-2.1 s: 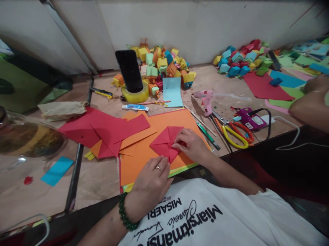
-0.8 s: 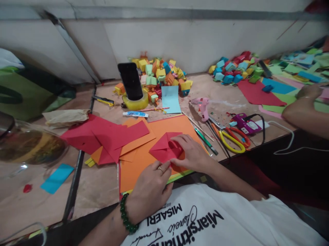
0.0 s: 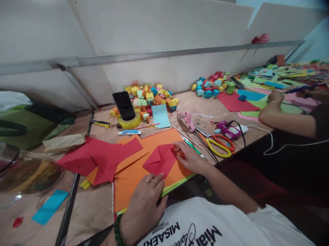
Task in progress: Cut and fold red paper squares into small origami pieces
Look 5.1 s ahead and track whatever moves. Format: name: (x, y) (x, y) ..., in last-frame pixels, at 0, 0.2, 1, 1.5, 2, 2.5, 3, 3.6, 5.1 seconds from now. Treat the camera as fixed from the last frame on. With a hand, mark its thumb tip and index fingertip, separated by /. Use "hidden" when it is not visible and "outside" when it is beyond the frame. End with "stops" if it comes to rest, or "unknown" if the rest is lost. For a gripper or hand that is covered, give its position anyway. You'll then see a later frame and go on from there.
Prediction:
left hand: (163, 190)/(166, 184) (165, 177)/(167, 169) (148, 173)/(153, 170) (167, 192)/(163, 174) (170, 198)/(162, 183) (168, 197)/(164, 179) (165, 194)/(165, 182) (166, 193)/(166, 184) (170, 196)/(168, 179)
right hand: (179, 155)/(170, 147) (179, 165)/(168, 158) (177, 168)/(172, 171) (179, 172)/(170, 173) (167, 166)/(168, 166) (166, 165)/(168, 165) (166, 165)/(168, 166) (167, 167)/(166, 161) (175, 163)/(170, 142)

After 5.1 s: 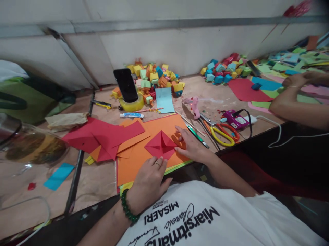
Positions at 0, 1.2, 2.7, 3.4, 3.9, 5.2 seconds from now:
left hand: (169, 176)/(168, 162) (161, 149)/(159, 151) (164, 159)/(172, 151) (164, 162)/(171, 153) (157, 172)/(168, 161) (158, 158)/(164, 148)
right hand: (176, 147)/(173, 127) (175, 151)/(170, 146) (176, 147)/(175, 144) stops

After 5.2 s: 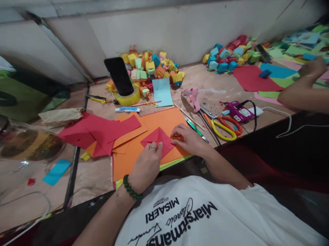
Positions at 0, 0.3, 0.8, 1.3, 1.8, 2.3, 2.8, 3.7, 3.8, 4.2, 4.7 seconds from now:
red origami paper square: (158, 142) (158, 142) (158, 143) (157, 142) (157, 145) (156, 143) (157, 147) (159, 149) (159, 147) (140, 123) (130, 121)
left hand: (155, 154)/(161, 143) (156, 153)/(162, 143) (163, 158)/(164, 145) (161, 169)/(160, 155) (154, 176)/(156, 162) (160, 167)/(158, 152) (155, 143)/(151, 137) (154, 144)/(153, 136) (153, 141)/(151, 127) (140, 118)/(143, 117) (132, 118)/(133, 113)
right hand: (172, 141)/(172, 139) (173, 143)/(172, 138) (179, 143)/(171, 145) (174, 149)/(167, 150) (176, 155)/(163, 152) (176, 155)/(162, 149) (163, 149)/(167, 151) (157, 146)/(157, 136) (156, 142)/(160, 135) (136, 119)/(141, 106) (149, 119)/(135, 101)

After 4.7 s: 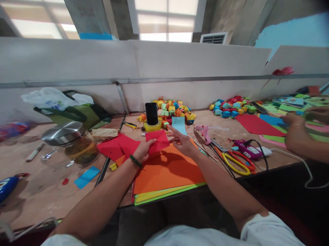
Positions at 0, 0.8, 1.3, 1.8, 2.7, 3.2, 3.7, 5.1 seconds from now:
red origami paper square: (157, 141) (159, 140) (164, 137) (163, 137) (164, 139) stops
right hand: (171, 142)/(165, 127) (165, 146)/(162, 145) (167, 138)/(168, 142) (167, 137)/(169, 138) (167, 140)/(167, 138) (167, 140)/(167, 137) stops

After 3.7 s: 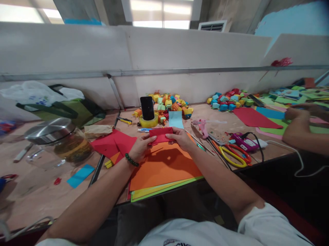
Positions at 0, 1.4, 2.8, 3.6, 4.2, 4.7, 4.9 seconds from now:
right hand: (165, 136)/(164, 132) (163, 138)/(164, 130) (167, 136)/(167, 135) (168, 138)/(167, 138) (168, 139)/(168, 139) (164, 138)/(162, 128) (165, 138)/(163, 128)

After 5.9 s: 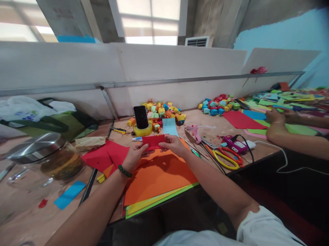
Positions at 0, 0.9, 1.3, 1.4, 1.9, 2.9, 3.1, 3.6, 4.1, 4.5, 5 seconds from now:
red origami paper square: (154, 142) (152, 146) (153, 148) (153, 147) (153, 147) (153, 147) (153, 149) (153, 149) (155, 144) stops
right hand: (158, 145)/(158, 141) (165, 147)/(162, 147) (165, 147)/(162, 148) (164, 147)/(163, 148) (163, 147)/(163, 146) (166, 149)/(162, 149) (166, 150)/(162, 151) (165, 148)/(162, 149) (157, 151)/(155, 148) (156, 153)/(155, 151) (156, 153)/(156, 152)

